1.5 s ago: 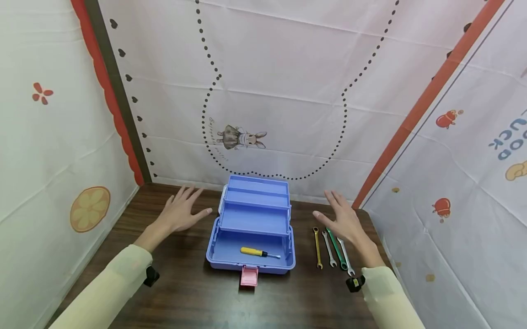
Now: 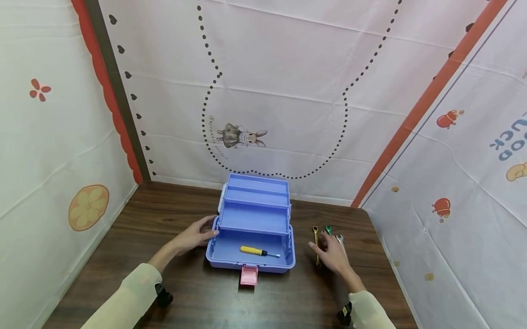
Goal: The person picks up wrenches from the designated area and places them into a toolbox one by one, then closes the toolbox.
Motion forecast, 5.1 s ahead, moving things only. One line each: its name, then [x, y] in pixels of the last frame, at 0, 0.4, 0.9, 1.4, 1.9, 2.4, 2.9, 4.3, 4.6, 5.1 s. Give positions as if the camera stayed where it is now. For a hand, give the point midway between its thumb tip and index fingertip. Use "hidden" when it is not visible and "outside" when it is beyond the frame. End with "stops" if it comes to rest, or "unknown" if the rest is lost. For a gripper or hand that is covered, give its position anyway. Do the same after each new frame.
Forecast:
gold ratchet wrench: [317, 245] [317, 243] [315, 242] [314, 240] [318, 235] [312, 219] [279, 218] [261, 225] stops
right hand: [313, 238] [315, 244] [315, 244] [314, 246] [317, 238] [310, 222] [276, 222] [265, 221] [294, 222] [322, 239]

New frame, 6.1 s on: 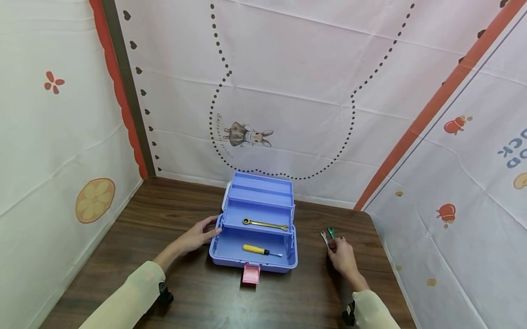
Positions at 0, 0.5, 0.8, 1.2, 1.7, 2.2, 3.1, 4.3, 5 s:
small silver wrench: [329, 244] [324, 245] [325, 244] [315, 227] [284, 218] [267, 219] stops
right hand: [328, 248] [325, 252] [324, 248] [313, 231] [283, 221] [264, 221] [303, 222] [333, 247] [332, 250]

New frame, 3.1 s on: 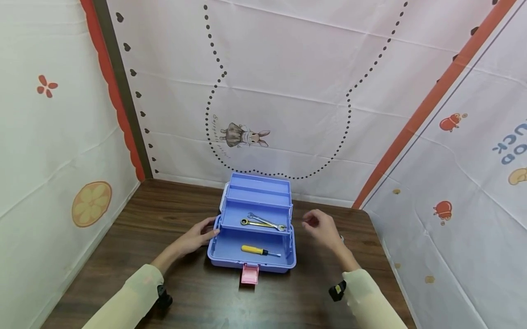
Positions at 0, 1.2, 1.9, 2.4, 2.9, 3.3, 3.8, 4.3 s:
green ratchet wrench: hidden [334, 242] [330, 243] [332, 244] [323, 226] [294, 212] [265, 212] [255, 221]
right hand: [301, 222] [332, 246] [331, 249] [330, 246] [319, 226] [291, 216] [267, 218] [253, 224]

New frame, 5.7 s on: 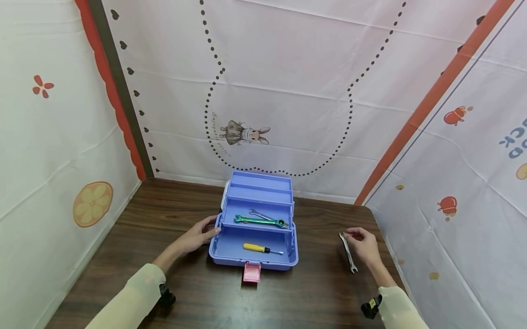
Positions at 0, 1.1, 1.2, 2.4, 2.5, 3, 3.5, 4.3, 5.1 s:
large silver wrench: [348, 252] [346, 250] [345, 249] [317, 229] [307, 225] [277, 217] [263, 218] [266, 221] [266, 221]
right hand: [344, 234] [345, 255] [345, 256] [314, 231] [305, 228] [275, 219] [260, 219] [284, 212] [290, 214]

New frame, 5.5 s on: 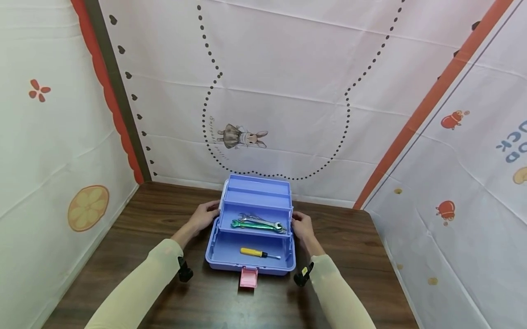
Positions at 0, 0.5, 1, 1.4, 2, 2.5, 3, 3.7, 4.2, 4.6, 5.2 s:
blue toolbox with white lid and pink latch: [252, 232] [254, 228] [254, 231] [254, 234] [256, 225] [257, 221] stops
left hand: [216, 205] [214, 199] [214, 194] [216, 208] [219, 216] [220, 218] [218, 207] stops
right hand: [286, 217] [294, 204] [296, 205] [292, 217] [288, 225] [287, 229] [282, 252] [254, 254] [255, 249] [255, 245] [253, 245]

